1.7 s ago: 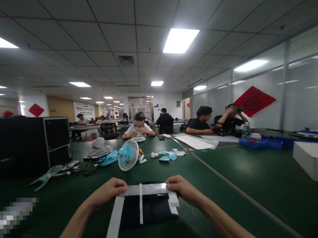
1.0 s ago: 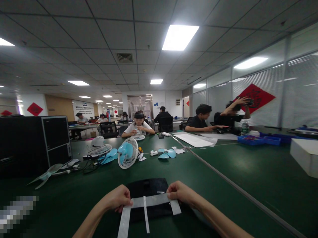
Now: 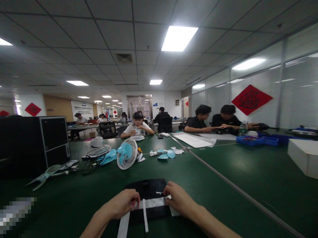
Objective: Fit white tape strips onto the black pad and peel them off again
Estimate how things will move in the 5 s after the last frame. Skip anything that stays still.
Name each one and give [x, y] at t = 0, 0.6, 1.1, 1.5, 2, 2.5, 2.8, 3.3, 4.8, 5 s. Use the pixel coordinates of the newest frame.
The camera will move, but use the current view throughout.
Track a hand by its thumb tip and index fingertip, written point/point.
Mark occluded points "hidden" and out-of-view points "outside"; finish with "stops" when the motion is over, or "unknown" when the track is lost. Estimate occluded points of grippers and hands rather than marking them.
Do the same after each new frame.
black pad: [147, 199] [147, 199] [147, 199] [147, 199] [147, 199] [146, 199] [145, 198] [144, 200] [224, 184] [227, 185]
white tape strips: [146, 204] [143, 204] [144, 203] [144, 204] [145, 203] [145, 204] [145, 203] [144, 203] [208, 181] [210, 182]
left hand: [132, 205]/[138, 207] [131, 208]/[138, 207] [131, 209]/[136, 206] [132, 209]/[134, 208] [128, 209]/[123, 202] [124, 210]/[121, 203] [120, 205]/[119, 202] [116, 188]/[115, 190] [113, 188]/[112, 190] [113, 188]/[112, 190]
right hand: [168, 200]/[164, 199] [147, 221]/[145, 216] [150, 236]/[143, 225] [149, 209]/[148, 212] [167, 204]/[163, 200] [169, 204]/[165, 192] [165, 188]/[163, 185] [146, 189]/[144, 183] [221, 174]/[227, 179] [227, 186]/[235, 194]

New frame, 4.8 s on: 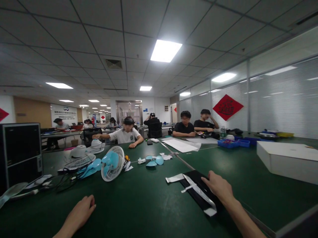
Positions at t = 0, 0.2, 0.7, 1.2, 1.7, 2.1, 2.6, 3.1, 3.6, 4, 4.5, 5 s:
black pad: [203, 188] [204, 190] [204, 190] [204, 190] [204, 190] [203, 191] [203, 191] [177, 184] [132, 218] [130, 221] [131, 218] [132, 218]
white tape strips: [193, 186] [194, 186] [196, 187] [182, 161] [170, 195] [170, 195] [170, 195] [170, 195] [170, 195] [170, 195] [170, 195] [167, 192]
left hand: [95, 204]/[94, 207] [95, 204]/[93, 207] [95, 204]/[94, 207] [95, 204]/[94, 207] [94, 205]/[93, 207] [94, 205]/[93, 207] [95, 204]/[94, 207] [95, 204]/[94, 206] [95, 204]/[93, 207] [97, 204]/[95, 206] [108, 205]/[109, 201] [109, 208]/[110, 201]
right hand: [204, 178]/[209, 181] [209, 189]/[217, 196] [213, 200]/[210, 195] [198, 180]/[194, 177] [186, 212]/[183, 210] [204, 181]/[205, 180] [206, 179]/[208, 181] [178, 168]/[177, 168] [132, 199]/[130, 195] [130, 203]/[128, 198] [138, 197]/[138, 188] [173, 201]/[172, 195]

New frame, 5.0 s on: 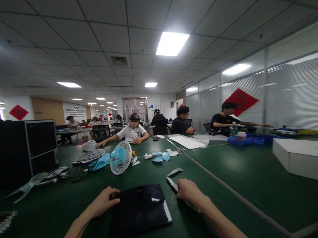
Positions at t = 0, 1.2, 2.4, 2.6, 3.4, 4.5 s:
white tape strips: [175, 186] [138, 197] [138, 211] [138, 212] stops
left hand: [119, 199]/[120, 193] [126, 199]/[123, 205] [123, 216]/[118, 219] [122, 218]/[117, 221] [120, 219]/[127, 216] [125, 218]/[136, 218]
right hand: [180, 196]/[179, 191] [152, 198]/[150, 198] [165, 208]/[163, 204] [165, 209]/[162, 204] [163, 211]/[161, 205] [144, 228]/[140, 230]

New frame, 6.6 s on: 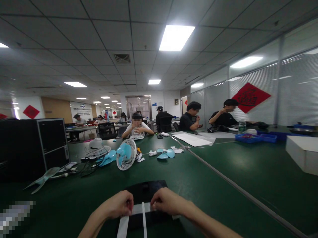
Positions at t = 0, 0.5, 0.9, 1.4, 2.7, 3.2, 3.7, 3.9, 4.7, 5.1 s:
black pad: [145, 200] [145, 201] [145, 202] [145, 203] [151, 199] [207, 172] [230, 184] [227, 183] stops
white tape strips: [144, 208] [144, 207] [145, 207] [144, 207] [147, 201] [196, 167] [210, 180] [210, 180] [209, 176] [198, 158]
left hand: [128, 215]/[132, 213] [125, 214]/[119, 207] [121, 215]/[119, 209] [112, 196]/[109, 197] [106, 189]/[104, 190] stops
right hand: [156, 207]/[151, 207] [168, 208]/[164, 194] [169, 208]/[164, 191] [170, 188]/[167, 183] [151, 184]/[151, 181] [202, 165]/[203, 164] [222, 174]/[225, 178] [222, 174]/[227, 176] [229, 188]/[225, 180] [215, 172]/[213, 162]

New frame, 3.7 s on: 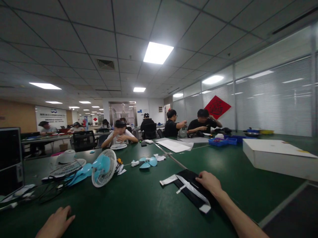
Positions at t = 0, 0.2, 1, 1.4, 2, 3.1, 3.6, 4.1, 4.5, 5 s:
black pad: [197, 188] [193, 189] [193, 189] [193, 189] [193, 189] [190, 177] [133, 206] [120, 225] [120, 223] [122, 222]
white tape strips: [187, 185] [187, 185] [185, 182] [175, 165] [166, 194] stops
left hand: [73, 216]/[70, 216] [74, 216]/[71, 215] [74, 216]/[72, 213] [74, 216]/[72, 213] [74, 215]/[72, 214] [74, 214]/[73, 213] [76, 214]/[75, 214] [92, 209]/[93, 211] [98, 211]/[103, 202] [103, 222]/[104, 202]
right hand: [197, 178]/[199, 181] [197, 177]/[201, 179] [201, 191]/[198, 183] [189, 176]/[187, 168] [187, 213]/[186, 212] [195, 166]/[195, 168] [138, 188]/[138, 186] [124, 205]/[123, 201] [131, 201]/[129, 194] [176, 206]/[175, 194]

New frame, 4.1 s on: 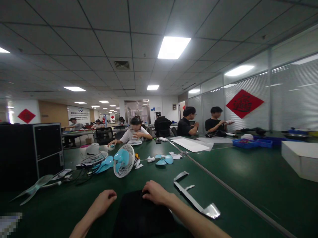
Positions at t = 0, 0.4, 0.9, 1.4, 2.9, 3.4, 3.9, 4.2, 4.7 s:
black pad: [143, 214] [143, 213] [144, 212] [140, 215] [139, 209] stops
white tape strips: [185, 192] [185, 192] [185, 192] [185, 193] [141, 190] [138, 212] stops
left hand: [116, 196]/[117, 198] [122, 198]/[124, 191] [127, 209]/[126, 192] [121, 217]/[121, 197] [129, 192]/[126, 202] [127, 214]/[118, 218] [128, 218]/[117, 220] [127, 218]/[117, 220] [123, 218]/[126, 215]
right hand: [144, 197]/[143, 194] [151, 194]/[149, 188] [198, 207]/[195, 195] [204, 213]/[201, 205] [165, 189]/[164, 190] [164, 207]/[162, 205] stops

